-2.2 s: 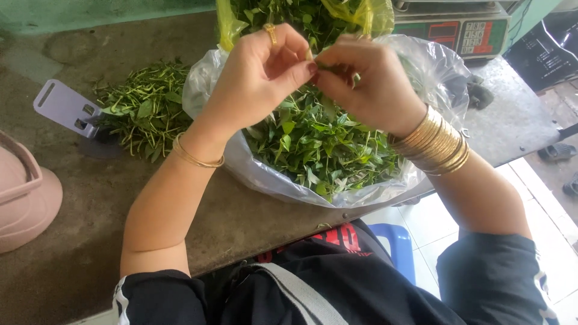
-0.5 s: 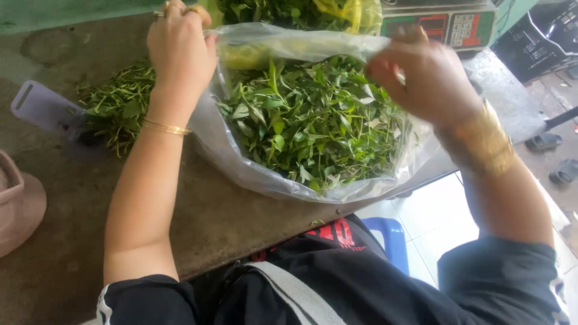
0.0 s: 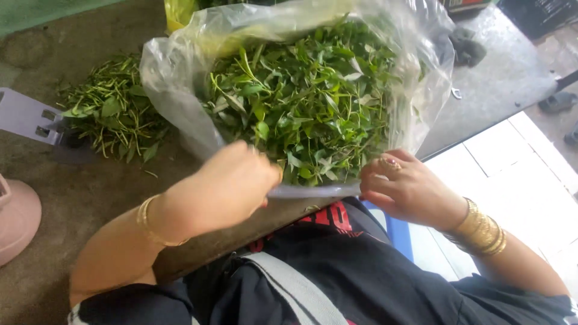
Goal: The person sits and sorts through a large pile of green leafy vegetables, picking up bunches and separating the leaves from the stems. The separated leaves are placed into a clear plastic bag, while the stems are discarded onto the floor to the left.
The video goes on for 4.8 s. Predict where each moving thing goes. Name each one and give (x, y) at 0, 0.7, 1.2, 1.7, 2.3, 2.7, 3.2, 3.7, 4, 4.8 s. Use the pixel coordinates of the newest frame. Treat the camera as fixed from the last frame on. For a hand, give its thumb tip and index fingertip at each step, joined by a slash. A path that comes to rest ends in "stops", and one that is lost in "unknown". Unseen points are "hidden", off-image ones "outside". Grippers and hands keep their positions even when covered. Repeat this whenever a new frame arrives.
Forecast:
clear plastic bag of leaves: (303, 101) (309, 105) (311, 108) (311, 108) (304, 106) (304, 113) (309, 115) (308, 101) (302, 104) (302, 104)
bunch of leafy greens: hidden hidden hidden hidden hidden hidden outside outside (259, 60) hidden
left hand: (264, 207)/(261, 189) (253, 228)/(258, 226) (265, 99)/(267, 73) (221, 119)/(217, 104) (222, 47)/(242, 43) (207, 84)/(241, 91) (231, 80)/(242, 85) (213, 25)/(226, 26) outside (252, 84)/(258, 88)
right hand: (359, 198)/(359, 194) (322, 125)/(290, 99) (318, 127)/(285, 79) (348, 118)/(331, 64) (319, 32)/(312, 38) outside outside outside (309, 63)/(295, 63) (339, 78)/(321, 64)

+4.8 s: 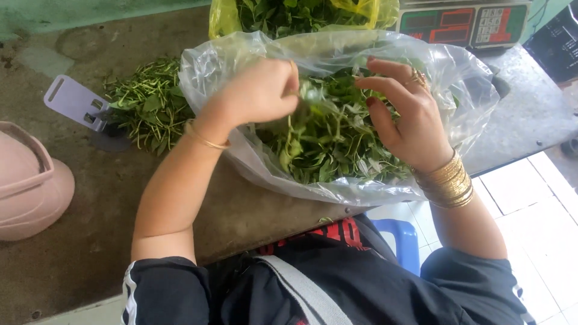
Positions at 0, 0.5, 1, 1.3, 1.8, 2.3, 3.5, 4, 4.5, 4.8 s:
leafy green sprig: hidden hidden (307, 105) (305, 95) (327, 107) (322, 115) hidden hidden hidden hidden
left hand: (290, 96)/(294, 99) (286, 86)/(291, 80) (287, 81)/(288, 89) (272, 53)/(275, 72) (316, 86)/(309, 90) (302, 86)/(299, 96) (315, 95)/(307, 80) (271, 78)/(279, 78) (286, 78)/(292, 73) (312, 97)/(312, 96)
right hand: (375, 98)/(360, 84) (355, 107)/(343, 104) (342, 102)/(349, 72) (339, 85)/(328, 91) (335, 83)/(330, 70) (325, 90)/(322, 89) (334, 95)/(341, 103) (366, 79)/(364, 76) (365, 70)/(358, 82) (319, 104)/(330, 105)

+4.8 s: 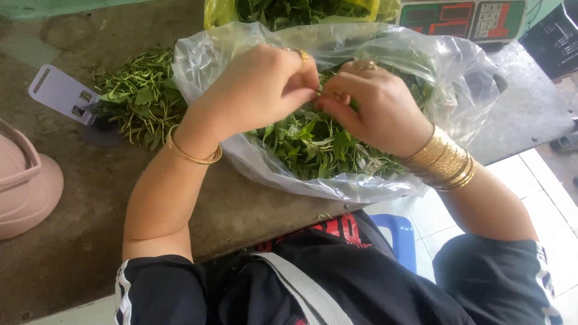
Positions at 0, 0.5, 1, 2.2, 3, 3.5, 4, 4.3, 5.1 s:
left hand: (312, 93)/(312, 92) (274, 75)/(288, 87) (316, 91)/(320, 91) (287, 62)/(303, 72) (339, 98)/(326, 108) (249, 84)/(271, 63) (321, 96)/(315, 103) (309, 61)/(292, 88) (258, 32)/(259, 43)
right hand: (318, 100)/(330, 101) (324, 128)/(322, 133) (323, 114)/(319, 108) (330, 159)/(315, 135) (343, 87)/(339, 86) (385, 54)/(373, 65) (342, 84)/(326, 88) (362, 79)/(359, 63) (356, 99)/(359, 112)

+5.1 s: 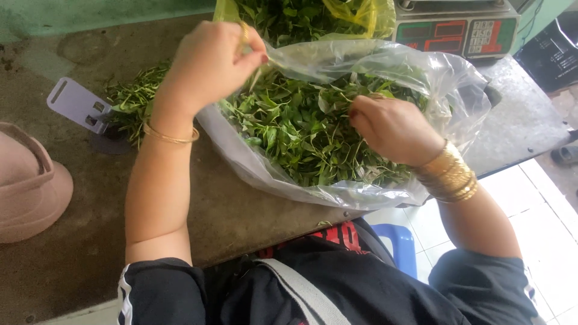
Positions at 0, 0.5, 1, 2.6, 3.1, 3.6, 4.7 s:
long-stemmed green sprig: (262, 79) (337, 67) (342, 99) hidden hidden hidden hidden
left hand: (263, 53)/(264, 62) (332, 103)/(331, 62) (240, 15)/(228, 41) (263, 100)/(286, 106) (315, 98)/(344, 111) (289, 51)/(301, 48) (252, 78)/(237, 89)
right hand: (355, 113)/(358, 126) (334, 82)/(327, 88) (352, 76)/(344, 84) (336, 102)/(324, 107) (340, 61)/(328, 70) outside/(317, 8) outside

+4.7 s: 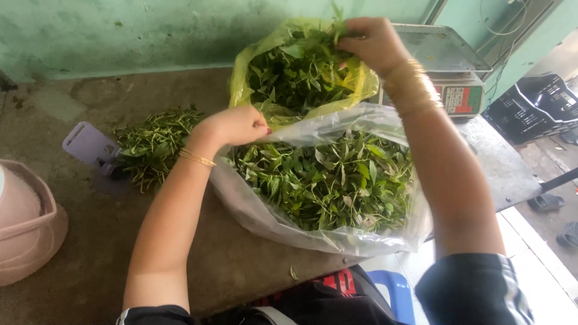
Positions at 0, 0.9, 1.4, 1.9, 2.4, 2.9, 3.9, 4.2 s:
bunch of leafy greens: hidden hidden (285, 82) (293, 51) (307, 46) (305, 161) hidden hidden
left hand: (266, 131)/(252, 141) (265, 138)/(267, 147) (269, 153)/(273, 160) (267, 147)/(270, 155) (267, 146)/(269, 154) (263, 117)/(267, 119) (320, 149)/(325, 145) (329, 141)/(327, 136)
right hand: (337, 45)/(332, 44) (307, 77)/(303, 84) (296, 84)/(289, 79) (328, 35)/(318, 34) (318, 19)/(314, 8) (323, 138)/(299, 113) (346, 148)/(337, 143) (360, 131)/(354, 128)

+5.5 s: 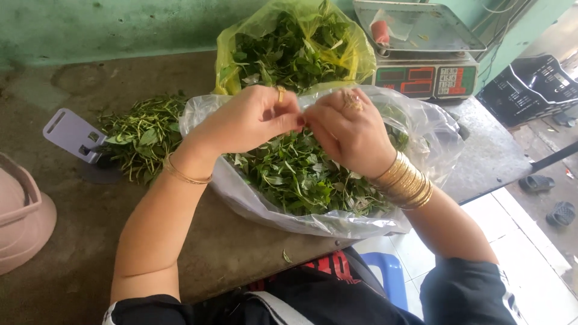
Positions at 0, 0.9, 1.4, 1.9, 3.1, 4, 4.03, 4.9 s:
leafy green sprig: hidden hidden (307, 54) (320, 119) (307, 144) (307, 138) (307, 138) hidden
left hand: (308, 120)/(301, 132) (264, 140)/(274, 146) (262, 136)/(266, 143) (255, 129)/(262, 127) (293, 132)/(295, 132) (295, 124)/(299, 126) (294, 124)/(297, 126) (193, 90)/(176, 89)
right hand: (310, 118)/(304, 116) (298, 128)/(315, 133) (307, 67)/(304, 53) (307, 113)/(296, 101) (339, 128)/(327, 121) (325, 125)/(321, 129) (328, 123)/(323, 128) (330, 145)/(327, 129)

